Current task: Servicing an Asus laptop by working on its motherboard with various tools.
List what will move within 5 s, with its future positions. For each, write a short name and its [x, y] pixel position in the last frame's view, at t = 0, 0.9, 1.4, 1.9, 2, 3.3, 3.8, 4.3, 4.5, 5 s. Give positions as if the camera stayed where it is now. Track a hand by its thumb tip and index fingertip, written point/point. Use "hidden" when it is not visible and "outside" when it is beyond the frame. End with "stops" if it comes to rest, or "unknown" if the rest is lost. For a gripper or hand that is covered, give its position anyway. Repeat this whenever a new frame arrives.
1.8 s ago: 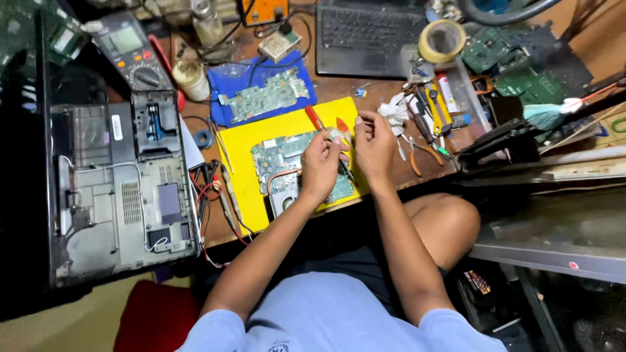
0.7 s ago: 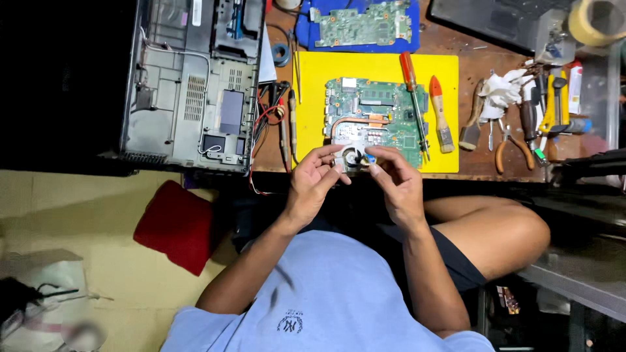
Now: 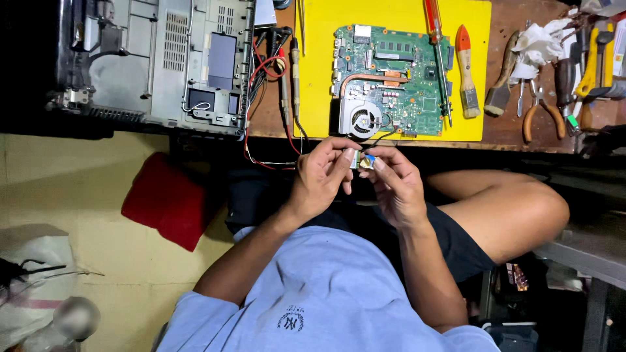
small wireless card with white label: [355, 159] [350, 160] [350, 160] [348, 155] [340, 150] [361, 174] [358, 165] [354, 155] [352, 151] [366, 153]
small eraser in blue sleeve: [369, 161] [361, 165] [358, 164] [382, 157] [391, 153] [389, 151] [380, 153] [383, 151] [381, 149] [375, 152]
left hand: [351, 153]/[359, 148] [352, 163]/[355, 152] [351, 155]/[356, 158] [341, 145]/[349, 141] [333, 142]/[332, 129] [360, 164]/[363, 152] [356, 160]/[365, 151] [352, 160]/[346, 125] [350, 149]/[349, 131] [367, 146]/[370, 148]
right hand: [377, 163]/[370, 153] [362, 169]/[367, 159] [359, 168]/[362, 160] [386, 160]/[393, 145] [399, 157]/[406, 143] [395, 153]/[393, 144] [386, 156]/[385, 144] [389, 155]/[388, 144] [385, 156]/[386, 144] [376, 155]/[379, 148]

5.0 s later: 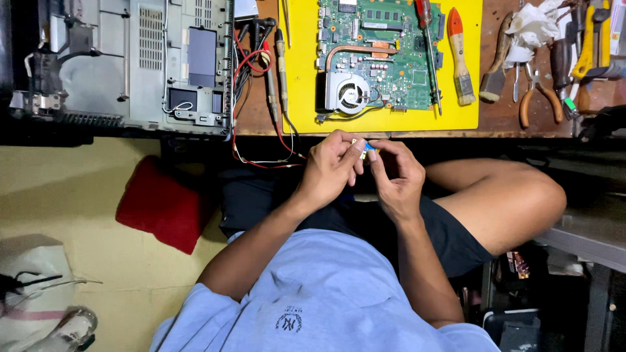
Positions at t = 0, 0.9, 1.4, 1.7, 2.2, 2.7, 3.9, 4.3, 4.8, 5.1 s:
small wireless card with white label: [360, 149] [372, 148] [375, 150] stops
small eraser in blue sleeve: [369, 148] [372, 162] [376, 156] [375, 162] [380, 151] [374, 160] [371, 158] [378, 151] [367, 165] [399, 146]
left hand: [361, 142]/[364, 143] [367, 137]/[376, 143] [370, 137]/[379, 145] [372, 136]/[380, 144] [373, 136]/[382, 144] [369, 137]/[380, 145] [366, 138]/[375, 148] [370, 140]/[379, 148] [368, 138]/[379, 146] [373, 139]/[381, 142]
right hand: [370, 151]/[373, 143] [370, 162]/[370, 158] [377, 158]/[375, 152] [375, 162]/[374, 158] [385, 153]/[384, 148] [374, 162]/[374, 157] [371, 161]/[374, 158] [381, 154]/[383, 153] [366, 168]/[369, 166] [405, 148]/[406, 146]

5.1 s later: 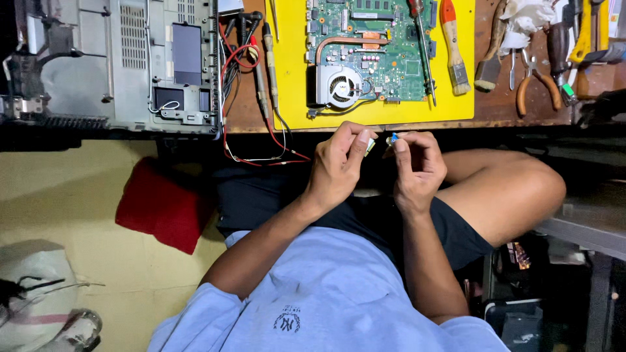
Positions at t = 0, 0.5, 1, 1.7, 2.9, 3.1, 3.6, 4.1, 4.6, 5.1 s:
small eraser in blue sleeve: [392, 140] [375, 146] [364, 150] [360, 160] [364, 160] [370, 149] [359, 163] [364, 160] [371, 147] [358, 163]
right hand: [399, 142]/[400, 139] [376, 148]/[380, 143] [367, 152]/[369, 148] [362, 161]/[363, 160] [364, 162]/[366, 160] [375, 149]/[375, 149] [360, 164]/[362, 164] [366, 161]/[368, 161] [375, 147]/[377, 148] [359, 165]/[360, 163]

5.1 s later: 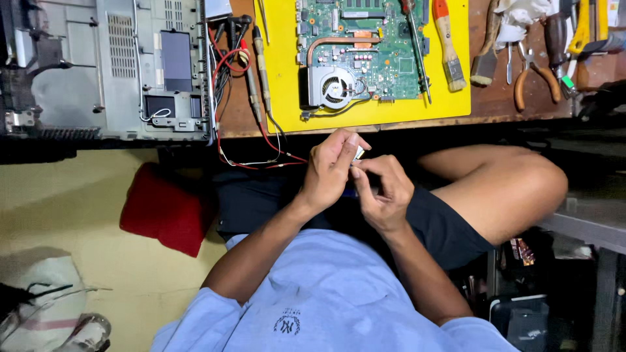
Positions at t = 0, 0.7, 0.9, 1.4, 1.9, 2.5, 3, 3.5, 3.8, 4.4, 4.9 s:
small wireless card with white label: [358, 153] [359, 154] [360, 154] [361, 155] [361, 155] [357, 153] [358, 154] [364, 142] [371, 148] [359, 150] [359, 149]
small eraser in blue sleeve: [353, 165] [363, 152] [355, 167] [367, 147] [371, 154] [354, 165] [360, 158] [370, 158] [371, 156] [375, 151] [357, 159]
left hand: [352, 138]/[366, 147] [355, 137]/[368, 147] [356, 138]/[369, 146] [356, 138]/[368, 146] [356, 140]/[369, 147] [350, 137]/[365, 147] [354, 138]/[367, 147] [354, 137]/[364, 145] [362, 146]/[375, 136] [354, 135]/[354, 138] [354, 133]/[362, 143]
right hand: [354, 167]/[355, 164] [366, 153]/[367, 152] [355, 169]/[356, 168] [372, 147]/[373, 145] [374, 154]/[377, 151] [355, 166]/[355, 164] [361, 160]/[363, 158] [377, 156]/[382, 134] [371, 153]/[373, 143] [376, 154]/[383, 148] [358, 162]/[360, 159]

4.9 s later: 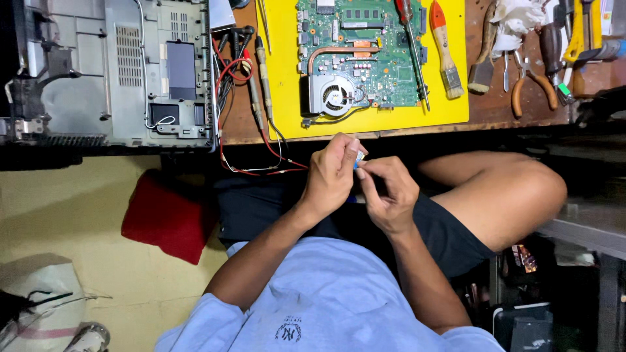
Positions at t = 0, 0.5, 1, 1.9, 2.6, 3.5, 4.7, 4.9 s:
small eraser in blue sleeve: [357, 165] [362, 152] [362, 155] [363, 162] [365, 156] [401, 149] [363, 160] [361, 160]
right hand: [358, 168]/[360, 165] [365, 153]/[364, 152] [353, 170]/[353, 169] [365, 161]/[365, 160] [366, 156]/[367, 154] [411, 150]/[407, 146] [367, 162]/[366, 159] [363, 164]/[362, 161]

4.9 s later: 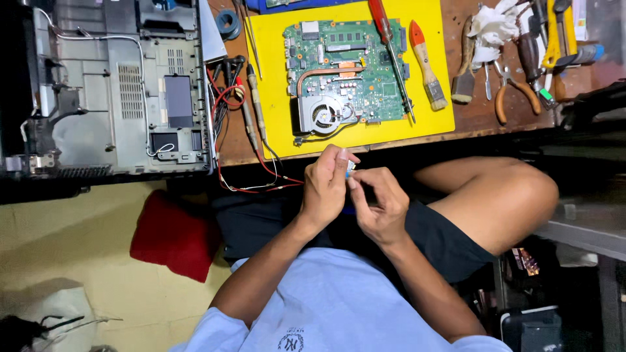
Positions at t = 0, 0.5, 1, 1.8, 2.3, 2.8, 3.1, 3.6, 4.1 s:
small wireless card with white label: [350, 166] [352, 162] [348, 139] [351, 122] [356, 125] [359, 123] [358, 124] [355, 121] [359, 127]
small eraser in blue sleeve: [348, 175] [359, 153] [350, 141] [348, 131] [358, 125] [357, 123] [357, 121] [357, 119] [354, 144]
left hand: [341, 151]/[354, 160] [344, 142]/[355, 152] [339, 122]/[352, 131] [343, 101]/[358, 113] [349, 106]/[365, 119] [353, 103]/[368, 117] [352, 103]/[368, 117] [347, 100]/[363, 114] [350, 109]/[366, 121]
right hand: [350, 179]/[349, 176] [363, 156]/[362, 153] [354, 141]/[352, 136] [351, 134]/[350, 132] [363, 128]/[361, 124] [356, 139]/[357, 137] [355, 140]/[355, 138] [362, 124]/[361, 122] [356, 147]/[355, 144]

